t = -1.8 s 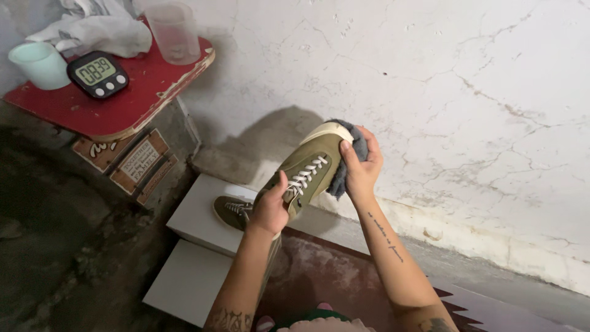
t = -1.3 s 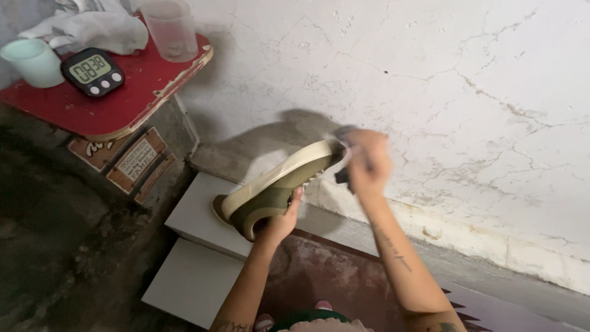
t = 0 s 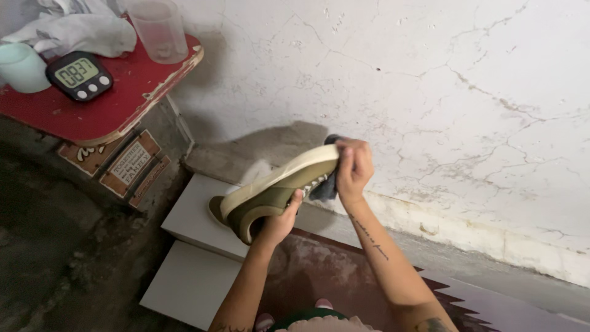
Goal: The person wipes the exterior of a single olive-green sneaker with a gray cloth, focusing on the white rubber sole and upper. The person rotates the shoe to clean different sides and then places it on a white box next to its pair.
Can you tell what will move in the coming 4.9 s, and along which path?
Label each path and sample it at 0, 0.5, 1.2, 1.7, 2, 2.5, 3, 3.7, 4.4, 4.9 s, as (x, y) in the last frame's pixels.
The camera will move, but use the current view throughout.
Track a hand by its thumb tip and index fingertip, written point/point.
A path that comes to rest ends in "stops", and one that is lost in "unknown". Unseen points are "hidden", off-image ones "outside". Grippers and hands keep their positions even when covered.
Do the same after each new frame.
olive-green sneaker with white sole: (277, 190) (290, 169) (291, 181) (268, 169) (281, 184) (269, 202) (270, 203) (274, 197) (265, 200) (270, 200)
gray cloth: (327, 175) (319, 175) (310, 136) (307, 212) (350, 150) (305, 155) (290, 156) (356, 156) (289, 182) (304, 175)
left hand: (302, 191)/(302, 193) (261, 177)/(280, 166) (268, 178)/(289, 169) (241, 174)/(259, 161) (300, 198)/(302, 184) (323, 211)/(309, 178) (312, 213)/(308, 186) (280, 214)/(286, 192) (298, 204)/(296, 196) (295, 205)/(294, 197)
right hand: (346, 147)/(339, 145) (319, 178)/(324, 162) (307, 142)/(312, 120) (309, 205)/(314, 193) (350, 137)/(354, 128) (307, 161)/(307, 156) (288, 190)/(289, 188) (358, 127)/(371, 121) (308, 194)/(288, 193) (325, 187)/(305, 187)

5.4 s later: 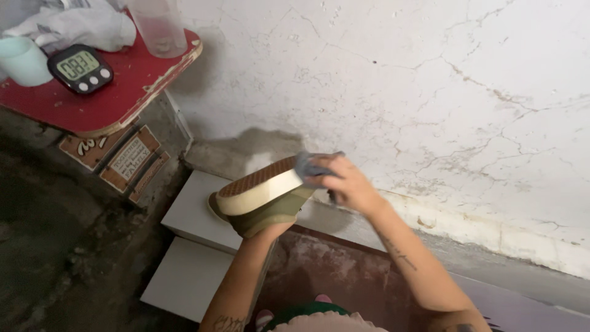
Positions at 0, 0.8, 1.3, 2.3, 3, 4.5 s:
olive-green sneaker with white sole: (267, 196) (272, 188) (283, 164) (250, 168) (281, 154) (289, 192)
gray cloth: (313, 168) (338, 153) (318, 173) (318, 194) (338, 165) (295, 157)
left hand: (294, 197)/(293, 185) (298, 193)/(296, 184) (266, 180)/(278, 168) (219, 167)/(230, 151) (345, 210)/(323, 184) (258, 155)/(276, 160)
right hand: (323, 180)/(309, 180) (342, 163)/(342, 149) (311, 174)/(328, 158) (323, 197)/(327, 174) (349, 174)/(326, 168) (317, 184)/(300, 161)

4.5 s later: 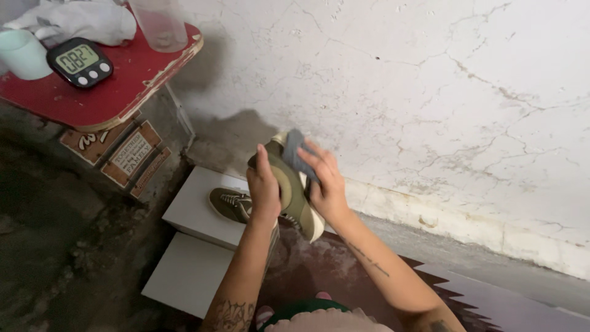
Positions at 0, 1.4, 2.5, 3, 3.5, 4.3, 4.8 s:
olive-green sneaker with white sole: (290, 189) (369, 178) (368, 178) (364, 177) (355, 169) (354, 166) (350, 157)
gray cloth: (297, 153) (405, 189) (401, 193) (387, 201) (383, 198) (401, 192) (394, 189)
left hand: (260, 150)/(277, 156) (339, 122)/(358, 132) (341, 115)/(366, 128) (333, 115)/(360, 125) (324, 108)/(351, 118) (325, 105)/(350, 116) (318, 110)/(333, 116)
right hand: (319, 181)/(303, 158) (410, 205)/(398, 195) (409, 212)/(394, 205) (403, 222)/(378, 213) (406, 224)/(376, 210) (419, 213)/(393, 204) (415, 210)/(387, 198)

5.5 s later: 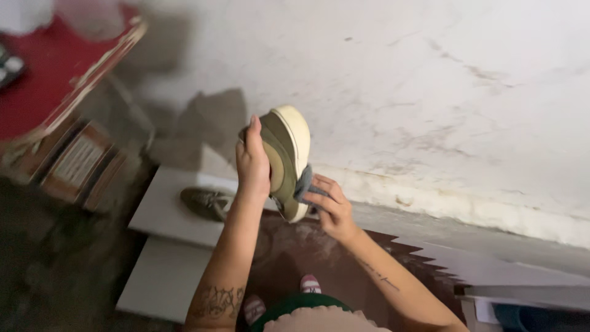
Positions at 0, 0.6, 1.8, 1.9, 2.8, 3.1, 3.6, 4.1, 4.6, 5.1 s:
olive-green sneaker with white sole: (284, 161) (205, 197) (177, 232) (180, 231) (202, 219) stops
olive-green sneaker with white sole: (206, 203) (206, 203) (230, 215) (231, 215) (256, 173) (246, 127) (241, 118) (262, 145) (268, 188) (274, 188)
gray cloth: (307, 187) (225, 168) (271, 240) (271, 238) (284, 223) (283, 178) (273, 168) (292, 184) (307, 164) (318, 168)
left hand: (251, 119)/(270, 123) (214, 167)/(223, 169) (223, 257)/(220, 256) (225, 256)/(222, 256) (247, 203)/(246, 203) (250, 169)/(259, 163) (211, 151)/(231, 133) (236, 155)/(256, 144) (305, 196)/(300, 184) (303, 199)/(304, 185)
right hand: (322, 204)/(307, 195) (229, 166)/(215, 158) (263, 216)/(270, 211) (267, 215)/(272, 210) (288, 207)/(296, 198) (270, 184)/(283, 175) (249, 181)/(275, 164) (305, 168)/(308, 159) (318, 190)/(302, 178) (319, 197)/(307, 189)

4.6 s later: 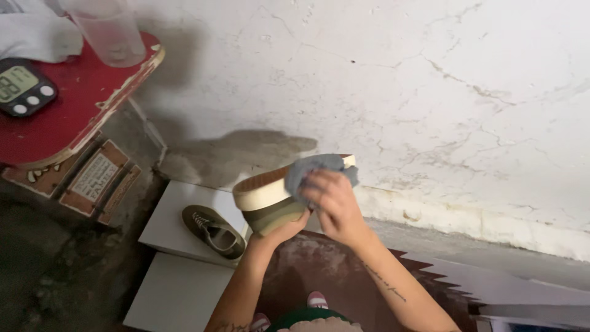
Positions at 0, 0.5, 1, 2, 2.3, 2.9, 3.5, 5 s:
olive-green sneaker with white sole: (277, 196) (283, 197) (285, 198) (286, 193) (282, 192) (291, 186) (309, 182) (291, 191)
gray cloth: (315, 173) (327, 177) (341, 172) (351, 166) (334, 166) (360, 169) (358, 153) (341, 153)
left hand: (314, 203)/(309, 191) (312, 206)/(312, 193) (315, 204)/(309, 190) (306, 203)/(305, 192) (305, 202)/(305, 193) (292, 197)/(299, 188) (310, 193)/(317, 198) (299, 194)/(302, 190)
right hand: (327, 198)/(311, 187) (328, 205)/(317, 198) (351, 188)/(341, 178) (351, 178)/(349, 169) (322, 190)/(322, 181) (369, 170)/(368, 161) (366, 140)/(364, 130) (347, 147)/(342, 136)

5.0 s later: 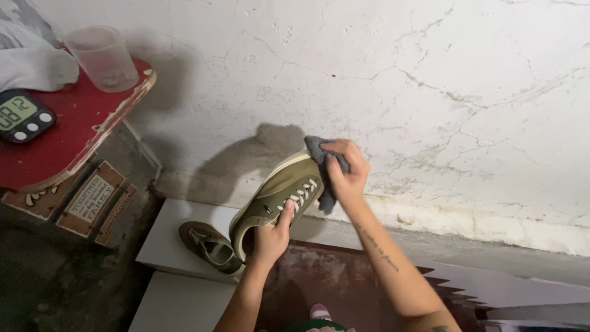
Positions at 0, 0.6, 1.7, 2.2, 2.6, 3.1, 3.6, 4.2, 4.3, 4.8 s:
olive-green sneaker with white sole: (279, 201) (280, 180) (279, 179) (253, 178) (261, 167) (254, 160) (235, 166) (250, 166) (244, 168) (261, 170)
gray cloth: (324, 161) (305, 181) (312, 132) (281, 200) (302, 227) (314, 201) (274, 170) (296, 195) stops
left hand: (288, 203)/(291, 200) (259, 185)/(276, 175) (256, 181)/(275, 172) (228, 178)/(243, 167) (229, 172)/(250, 157) (268, 177)/(275, 165) (257, 178)/(260, 165) (273, 186)/(273, 176) (268, 186)/(270, 176) (270, 193)/(272, 183)
right hand: (330, 155)/(324, 145) (304, 185)/(306, 166) (307, 129)/(314, 106) (305, 222)/(287, 212) (308, 208)/(310, 188) (310, 202)/(313, 181) (283, 189)/(283, 173) (287, 178)/(281, 167) (287, 194)/(287, 184) (289, 181)/(283, 170)

